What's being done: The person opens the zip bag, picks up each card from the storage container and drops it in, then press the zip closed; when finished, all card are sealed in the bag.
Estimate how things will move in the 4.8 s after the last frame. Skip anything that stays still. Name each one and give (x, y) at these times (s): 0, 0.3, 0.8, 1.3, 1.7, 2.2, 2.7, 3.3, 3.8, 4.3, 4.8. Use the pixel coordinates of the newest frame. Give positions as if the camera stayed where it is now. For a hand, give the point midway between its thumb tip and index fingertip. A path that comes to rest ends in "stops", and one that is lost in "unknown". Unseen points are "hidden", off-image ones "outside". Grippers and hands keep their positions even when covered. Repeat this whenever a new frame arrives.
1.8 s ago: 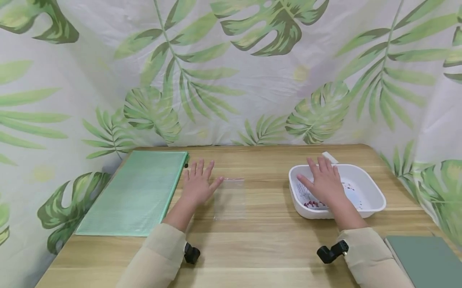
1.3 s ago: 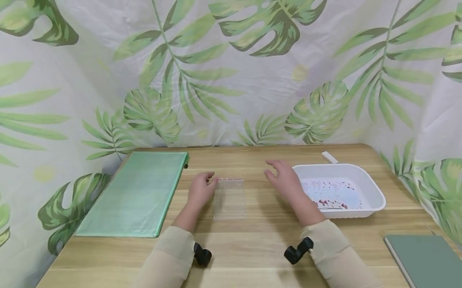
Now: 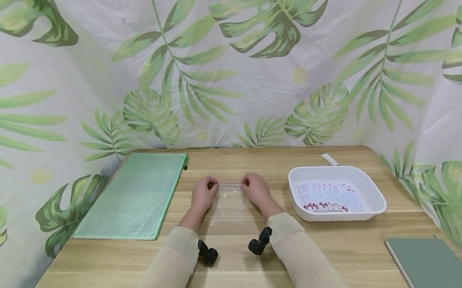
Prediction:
clear zip bag: (228, 204) (226, 208) (233, 216) (235, 211) (236, 210) (236, 208) (237, 207) stops
left hand: (210, 183) (212, 181) (230, 184) (230, 181) (240, 186) stops
right hand: (233, 184) (236, 187) (240, 200) (244, 198) (241, 200) (242, 201) stops

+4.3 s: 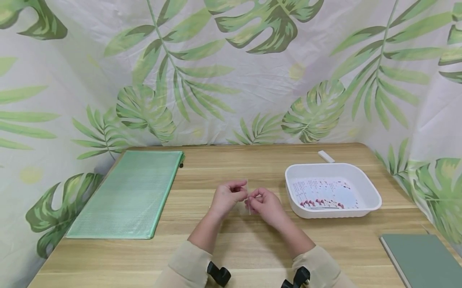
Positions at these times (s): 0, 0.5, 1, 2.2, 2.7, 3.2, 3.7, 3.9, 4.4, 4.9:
clear zip bag: (237, 206) (237, 205) (237, 200) (239, 198) (236, 197) stops
right hand: (241, 199) (241, 199) (248, 196) (248, 199) (247, 196) (237, 202) (239, 199) (243, 194) (300, 165) (324, 182)

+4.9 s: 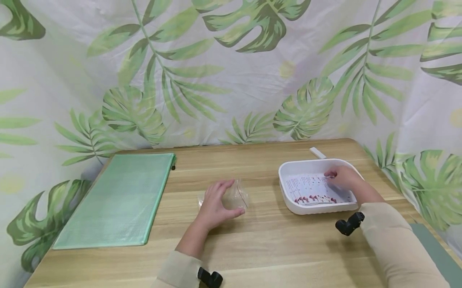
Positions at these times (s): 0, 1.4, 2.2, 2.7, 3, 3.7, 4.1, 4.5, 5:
floral card: (330, 190) (330, 188) (329, 187) (301, 166) (277, 169) (254, 190) (240, 194) (234, 196) (230, 199)
right hand: (316, 179) (317, 181) (320, 173) (306, 162) (286, 167) (261, 185) (248, 188) (241, 190) (234, 196)

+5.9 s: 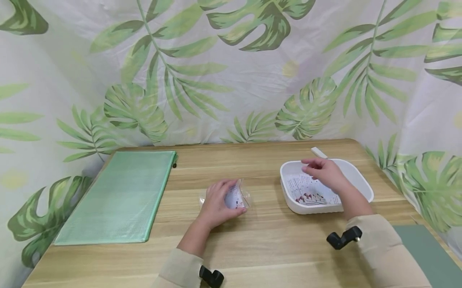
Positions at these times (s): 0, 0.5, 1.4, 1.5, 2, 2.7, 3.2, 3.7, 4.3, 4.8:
floral card: (320, 191) (320, 191) (326, 188) (327, 187) (321, 179) (284, 173) (259, 187) (252, 191) (237, 195) (233, 197)
right hand: (292, 166) (308, 175) (313, 175) (315, 174) (320, 167) (293, 167) (268, 183) (259, 184) (243, 190) (236, 196)

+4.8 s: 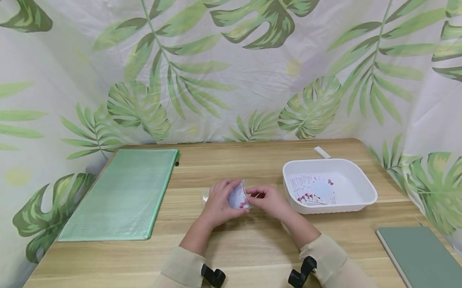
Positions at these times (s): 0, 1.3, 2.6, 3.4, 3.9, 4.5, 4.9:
floral card: (318, 189) (318, 189) (308, 162) (262, 183) (262, 186) stops
right hand: (238, 195) (314, 180) (316, 159) (271, 181) (270, 183) (268, 182) (267, 181)

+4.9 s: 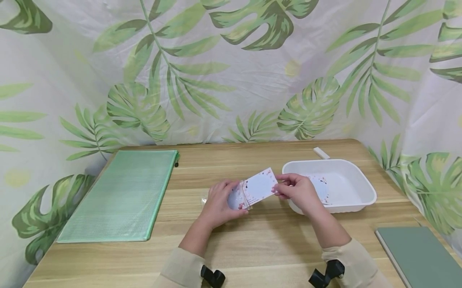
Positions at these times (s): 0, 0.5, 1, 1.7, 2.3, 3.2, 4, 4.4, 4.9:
floral card: (258, 187) (252, 191) (242, 195) (236, 198) stops
floral card: (318, 188) (318, 188) (318, 188) (318, 188) (318, 188) (314, 189) (320, 167) (292, 173) (265, 188)
right hand: (266, 182) (258, 187) (247, 192) (244, 192) (301, 166) (310, 179) (325, 162) (300, 168) (274, 180)

